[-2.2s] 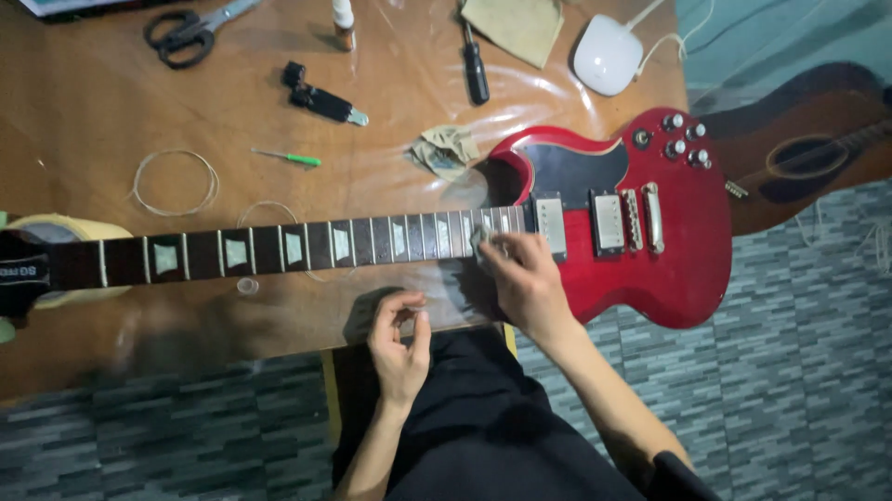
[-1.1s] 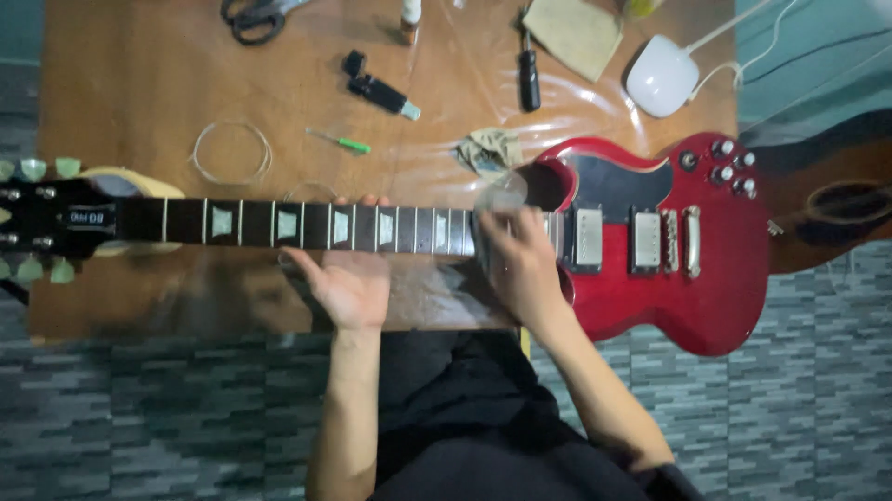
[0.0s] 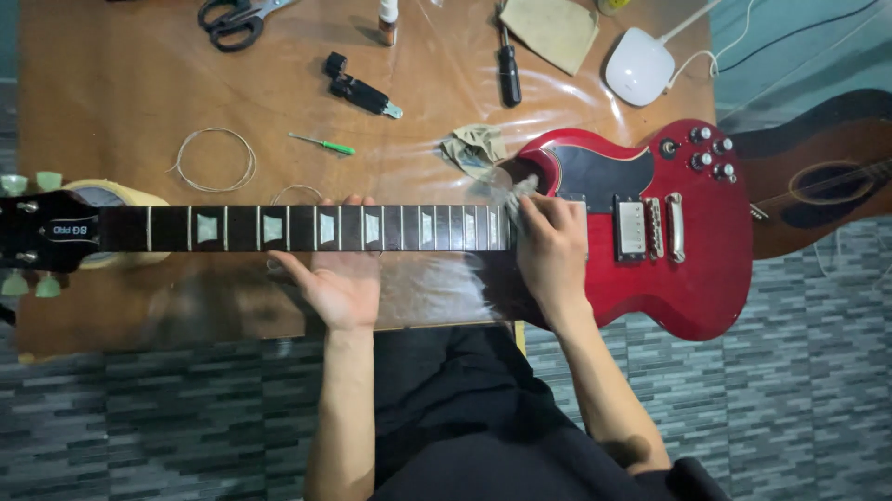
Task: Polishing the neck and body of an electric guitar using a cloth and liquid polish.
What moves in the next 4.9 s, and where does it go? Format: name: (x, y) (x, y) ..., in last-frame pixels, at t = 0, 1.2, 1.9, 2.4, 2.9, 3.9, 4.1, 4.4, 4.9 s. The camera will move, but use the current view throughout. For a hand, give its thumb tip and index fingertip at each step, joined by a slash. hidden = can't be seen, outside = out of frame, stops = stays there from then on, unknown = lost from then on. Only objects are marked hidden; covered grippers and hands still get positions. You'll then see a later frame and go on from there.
grey polishing cloth: (521, 198) (503, 236) (494, 239) (515, 232) (499, 197) (549, 208) (549, 216) (521, 198) (535, 245)
right hand: (531, 221)/(519, 202) (505, 270)/(491, 248) (502, 265)/(508, 230) (523, 239)/(506, 227) (513, 216)/(500, 204) (549, 232)/(543, 212) (549, 245)/(540, 223) (537, 209)/(528, 192) (536, 267)/(531, 248)

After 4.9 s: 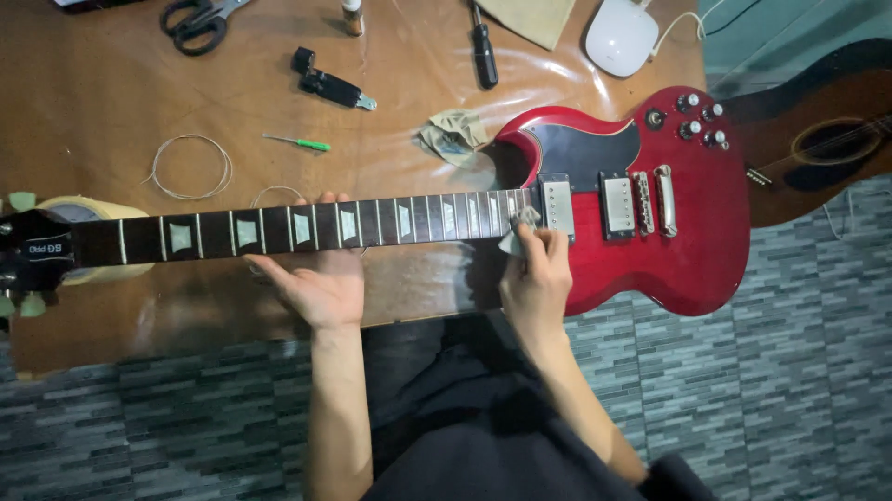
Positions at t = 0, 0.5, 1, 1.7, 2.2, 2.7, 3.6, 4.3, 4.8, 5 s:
grey polishing cloth: (520, 231) (428, 192) (352, 237) (304, 269) (253, 267) (190, 272) (81, 311) (79, 259) (90, 289) (95, 211)
left hand: (252, 259)/(303, 202) (248, 259)/(302, 204) (253, 253)/(298, 193) (233, 263)/(286, 214) (229, 281)/(273, 227) (123, 305)/(162, 239) (92, 303)/(137, 245) (64, 305)/(112, 238) (82, 305)/(110, 251) (108, 285)/(129, 234)
right hand: (523, 253)/(515, 234) (442, 217)/(429, 191) (361, 263)/(348, 225) (313, 267)/(299, 254) (263, 252)/(250, 244) (193, 258)/(180, 250) (96, 324)/(60, 311) (73, 244)/(71, 241) (101, 295)/(82, 303) (109, 195)/(69, 202)

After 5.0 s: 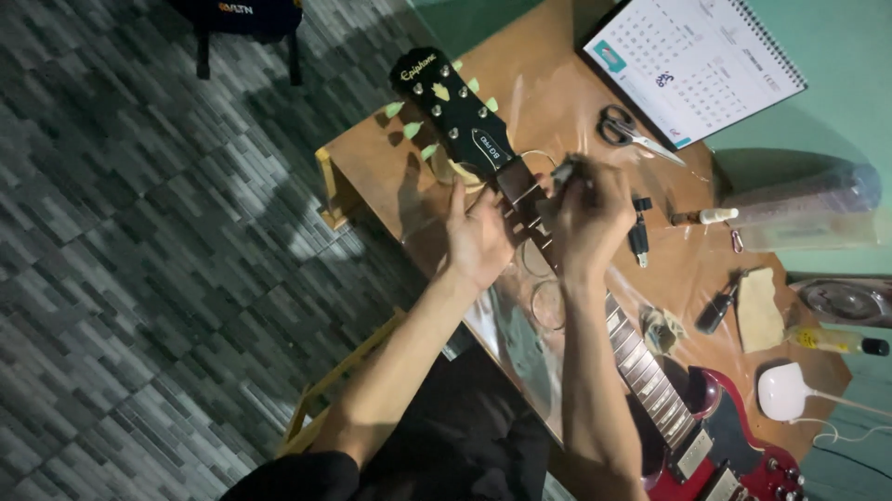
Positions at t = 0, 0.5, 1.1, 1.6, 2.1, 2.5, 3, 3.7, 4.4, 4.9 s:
grey polishing cloth: (563, 177) (504, 173) (559, 208) (564, 250) (542, 199) (581, 265) (637, 321) (648, 335) (697, 371) (697, 371)
small polish spray bottle with white top: (708, 216) (708, 216) (708, 216) (708, 216) (708, 216) (708, 216) (708, 216) (708, 216) (745, 215) (747, 236)
small clear bottle cap: hidden hidden hidden hidden hidden hidden hidden hidden (753, 194) (758, 215)
left hand: (455, 183)/(505, 180) (455, 167)/(507, 176) (448, 198)/(503, 192) (497, 206)/(557, 209) (465, 221)/(478, 214) (477, 225)/(497, 212) (529, 270)/(525, 238) (511, 277)/(518, 265) (748, 198)/(745, 188) (754, 216)/(756, 205)
right hand: (578, 179)/(571, 164) (485, 206)/(514, 161) (501, 225)/(569, 202) (476, 311)/(538, 280) (471, 226)/(549, 192) (554, 294)/(581, 281) (603, 363)/(653, 340) (653, 360)/(668, 342) (718, 212)/(730, 223) (723, 240)/(742, 241)

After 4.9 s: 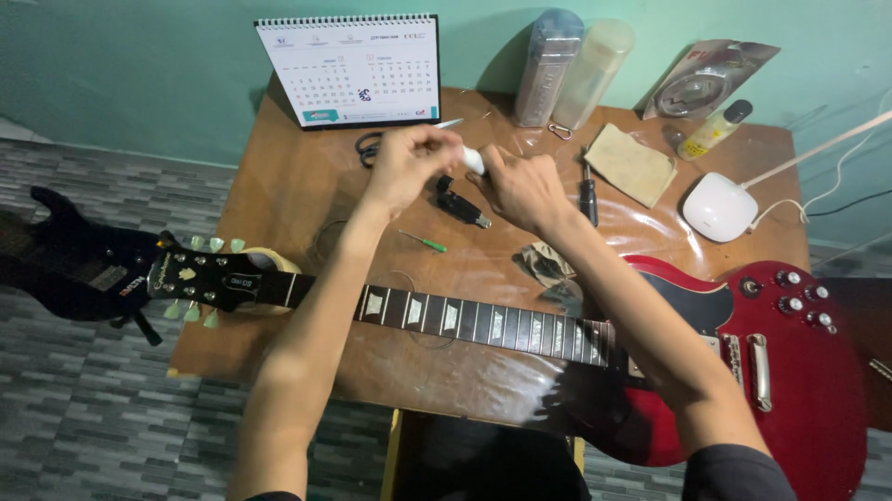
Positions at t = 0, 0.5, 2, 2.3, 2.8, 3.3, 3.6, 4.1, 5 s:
grey polishing cloth: (557, 291) (557, 291) (479, 311) (506, 317) (521, 334) (500, 428) (512, 485) (461, 321) (351, 296)
left hand: (462, 149)/(460, 137) (494, 120)/(488, 107) (318, 330)/(350, 307) (325, 327)/(344, 306) (519, 364)/(502, 332) (492, 490)/(507, 393) (537, 492)/(503, 484) (452, 323)/(436, 319) (344, 364)/(341, 359)
right hand: (478, 176)/(490, 165) (463, 181)/(467, 177) (454, 360)/(447, 320) (498, 341)/(518, 295) (549, 315)/(572, 284) (533, 395)/(531, 380) (520, 436)/(544, 432) (454, 351)/(478, 297) (293, 324)/(311, 280)

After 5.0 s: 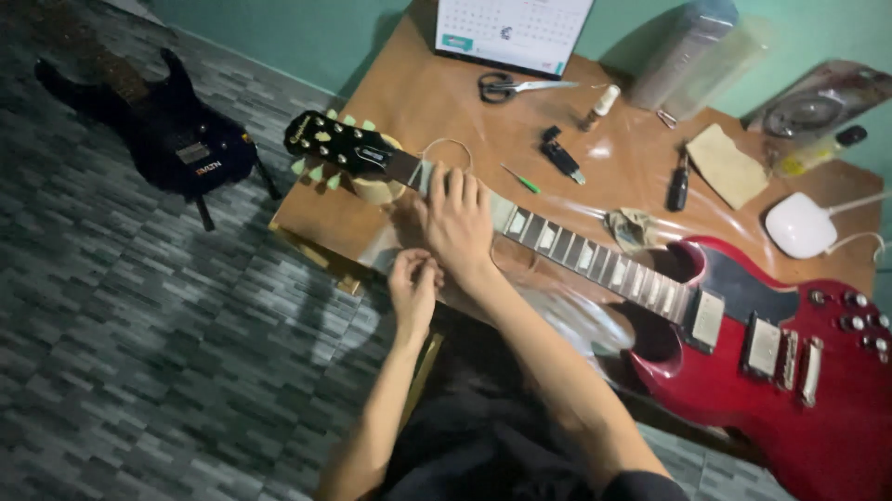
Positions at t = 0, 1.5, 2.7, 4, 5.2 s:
grey polishing cloth: (467, 195) (466, 201) (604, 251) (645, 283) (593, 262)
left hand: (430, 261)/(428, 257) (373, 196)/(417, 182) (423, 206)/(451, 206) (504, 231)/(532, 239) (579, 303)/(567, 286)
right hand: (414, 202)/(440, 168) (402, 170)/(437, 172) (576, 261)/(618, 241) (564, 276)/(646, 258) (601, 268)/(606, 235)

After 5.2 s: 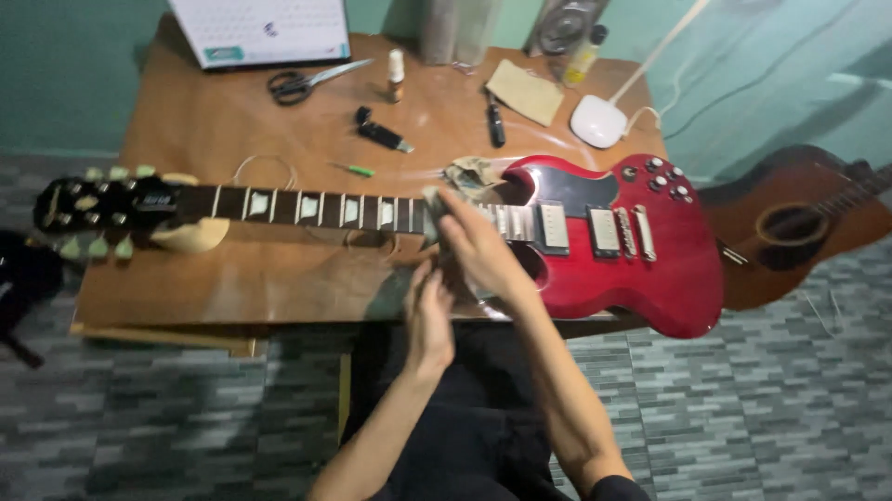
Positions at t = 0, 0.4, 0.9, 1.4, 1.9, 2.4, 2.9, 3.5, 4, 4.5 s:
grey polishing cloth: (439, 220) (436, 212) (414, 281) (407, 324) (390, 333) (256, 284) (324, 230) (403, 215) (443, 221) (470, 230)
left hand: (443, 262)/(432, 251) (388, 214)/(413, 207) (404, 296)/(414, 284) (381, 335)/(392, 320) (380, 305)/(409, 276) (306, 301)/(321, 246) (357, 198)/(379, 182) (395, 194)/(394, 197) (443, 199)/(441, 207) (475, 214)/(452, 231)
right hand: (447, 222)/(441, 190) (423, 231)/(428, 203) (425, 274)/(440, 221) (442, 265)/(436, 264) (388, 290)/(398, 244) (379, 316)/(390, 257) (453, 253)/(472, 202) (456, 246)/(469, 203) (481, 219)/(479, 176) (503, 200)/(488, 168)

